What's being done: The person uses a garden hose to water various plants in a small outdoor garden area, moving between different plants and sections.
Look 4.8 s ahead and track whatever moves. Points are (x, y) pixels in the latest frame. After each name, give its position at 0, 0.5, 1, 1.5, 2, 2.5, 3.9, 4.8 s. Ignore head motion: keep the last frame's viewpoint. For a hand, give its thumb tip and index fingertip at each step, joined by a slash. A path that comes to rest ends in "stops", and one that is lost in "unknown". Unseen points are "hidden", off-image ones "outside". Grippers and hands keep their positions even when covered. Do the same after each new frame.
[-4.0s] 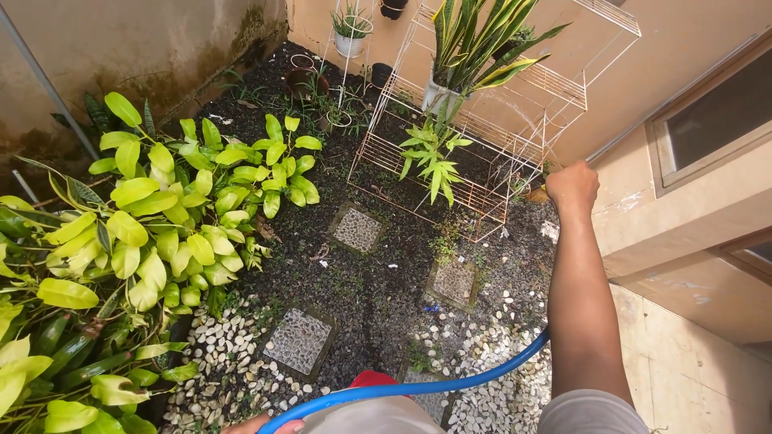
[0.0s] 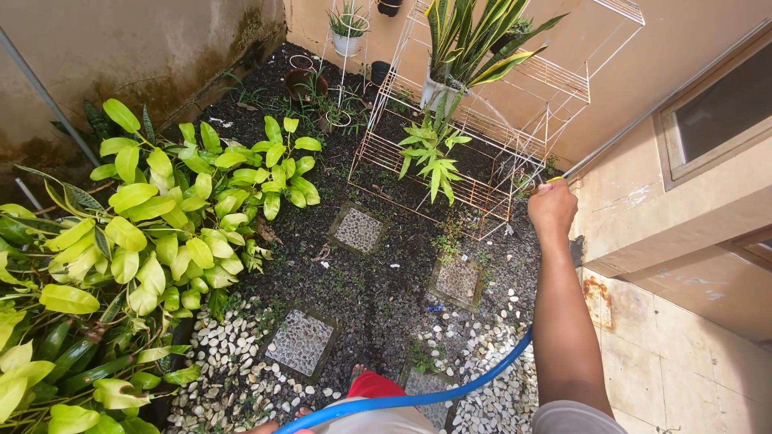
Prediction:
blue garden hose: (422, 399) (416, 397) (408, 403) (402, 358) (417, 308) (409, 297) (381, 348) (423, 418)
right hand: (549, 186)/(547, 192) (523, 180)/(523, 188) (439, 189)/(440, 190) (421, 158)/(429, 143) (423, 140)/(425, 130) (339, 158)/(336, 159) (310, 171)/(323, 177) (428, 199)/(437, 220)

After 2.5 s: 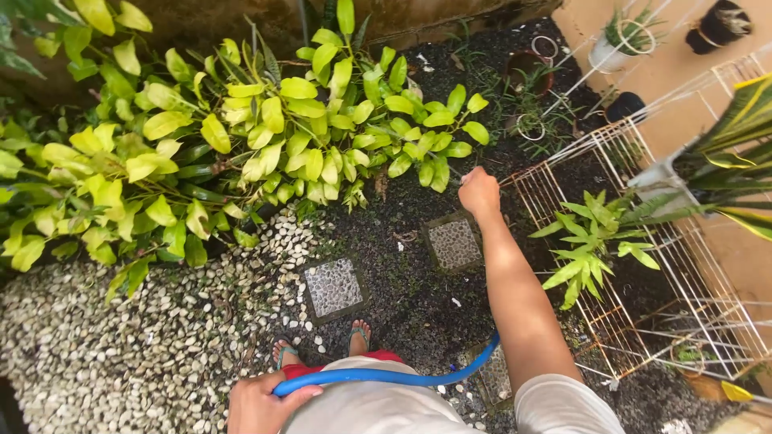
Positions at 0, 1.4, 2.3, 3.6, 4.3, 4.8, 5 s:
blue garden hose: (398, 379) (330, 394) outside outside outside outside outside
left hand: (320, 391)/(296, 391) outside outside outside outside outside outside
right hand: (469, 185)/(466, 183) (421, 181)/(433, 193) (500, 318)/(493, 343) (602, 361)/(587, 373) (449, 295)/(453, 304) (284, 247)/(304, 253) (218, 238)/(244, 243)

